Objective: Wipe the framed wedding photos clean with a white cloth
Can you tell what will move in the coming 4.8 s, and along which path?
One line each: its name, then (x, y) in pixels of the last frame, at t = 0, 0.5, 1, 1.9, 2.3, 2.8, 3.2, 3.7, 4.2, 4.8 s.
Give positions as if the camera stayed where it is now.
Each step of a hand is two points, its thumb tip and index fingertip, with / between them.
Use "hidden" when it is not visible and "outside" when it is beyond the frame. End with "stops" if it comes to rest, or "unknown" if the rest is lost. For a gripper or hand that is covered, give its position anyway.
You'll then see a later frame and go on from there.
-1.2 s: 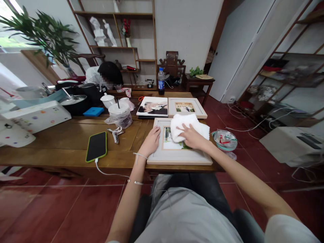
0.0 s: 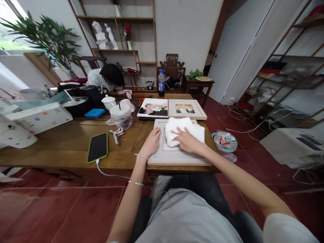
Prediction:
white cloth: (183, 131) (182, 150) (179, 120) (183, 144) (175, 107) (194, 122) (200, 138) (205, 128) (194, 130) (194, 141)
right hand: (184, 143)/(172, 141) (185, 167)/(169, 163) (173, 130)/(165, 125) (187, 158)/(170, 155) (177, 121)/(166, 119) (196, 129)/(187, 131) (200, 149)/(190, 149) (208, 132)/(198, 125) (195, 142)/(186, 139) (196, 155)/(182, 147)

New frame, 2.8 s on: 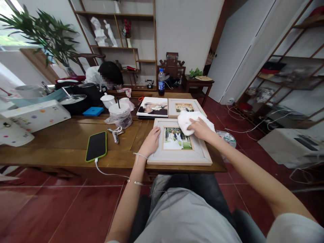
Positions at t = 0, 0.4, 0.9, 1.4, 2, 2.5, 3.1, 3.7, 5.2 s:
white cloth: (194, 122) (199, 137) (204, 128) (193, 130) (194, 140) (191, 124) (194, 144) (191, 126) (191, 158)
right hand: (195, 129)/(186, 130) (199, 149)/(190, 149) (208, 132)/(198, 124) (195, 142)/(185, 139) (195, 154)/(182, 146) (190, 135)/(181, 130) (195, 159)/(180, 149) (192, 137)/(181, 133) (201, 176)/(179, 169)

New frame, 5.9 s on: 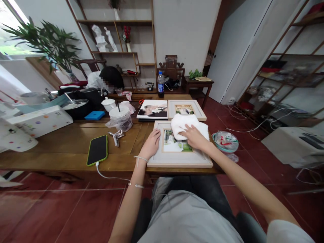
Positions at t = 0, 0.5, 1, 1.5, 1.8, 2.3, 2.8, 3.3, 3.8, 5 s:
white cloth: (188, 126) (190, 160) (187, 126) (193, 153) (190, 156) (187, 121) (192, 155) (185, 128) (186, 134) (184, 130)
right hand: (190, 138)/(178, 133) (202, 178)/(179, 174) (190, 139)/(177, 132) (195, 168)/(179, 163) (197, 174)/(177, 165) (191, 130)/(177, 125) (193, 170)/(177, 164) (191, 139)/(176, 132) (187, 145)/(175, 143) (182, 142)/(172, 140)

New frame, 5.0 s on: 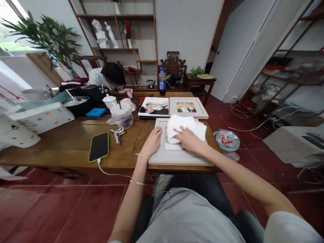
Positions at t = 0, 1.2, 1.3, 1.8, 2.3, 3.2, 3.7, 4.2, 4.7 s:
white cloth: (185, 128) (179, 124) (180, 131) (183, 153) (181, 119) (207, 129) (194, 123) (198, 152) (196, 119)
right hand: (183, 140)/(173, 138) (178, 134)/(167, 133) (176, 142)/(167, 141) (194, 168)/(173, 166) (182, 129)/(167, 125) (215, 137)/(201, 136) (197, 134)/(184, 130) (206, 167)/(187, 163) (198, 130)/(187, 123)

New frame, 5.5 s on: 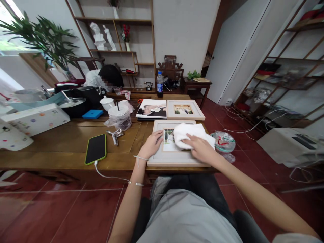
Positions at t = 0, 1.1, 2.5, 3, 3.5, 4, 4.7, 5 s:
white cloth: (192, 136) (190, 137) (189, 120) (192, 146) (188, 133) (188, 131) (188, 127) (187, 122)
right hand: (195, 148)/(181, 140) (193, 152)/(178, 142) (192, 131)/(179, 124) (193, 162)/(177, 154) (191, 146)/(177, 136) (189, 144)/(175, 137) (192, 139)/(180, 127) (189, 132)/(176, 127)

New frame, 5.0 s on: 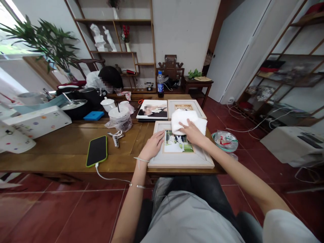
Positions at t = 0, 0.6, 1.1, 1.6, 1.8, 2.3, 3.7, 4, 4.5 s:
white cloth: (188, 122) (188, 154) (186, 119) (187, 157) (185, 157) (185, 123) (179, 111) (183, 124) (189, 144)
right hand: (191, 133)/(178, 127) (197, 172)/(175, 163) (188, 128)/(175, 122) (199, 172)/(177, 169) (196, 174)/(175, 168) (187, 134)/(174, 129) (187, 123)/(173, 119) (187, 130)/(174, 130) (189, 156)/(176, 152)

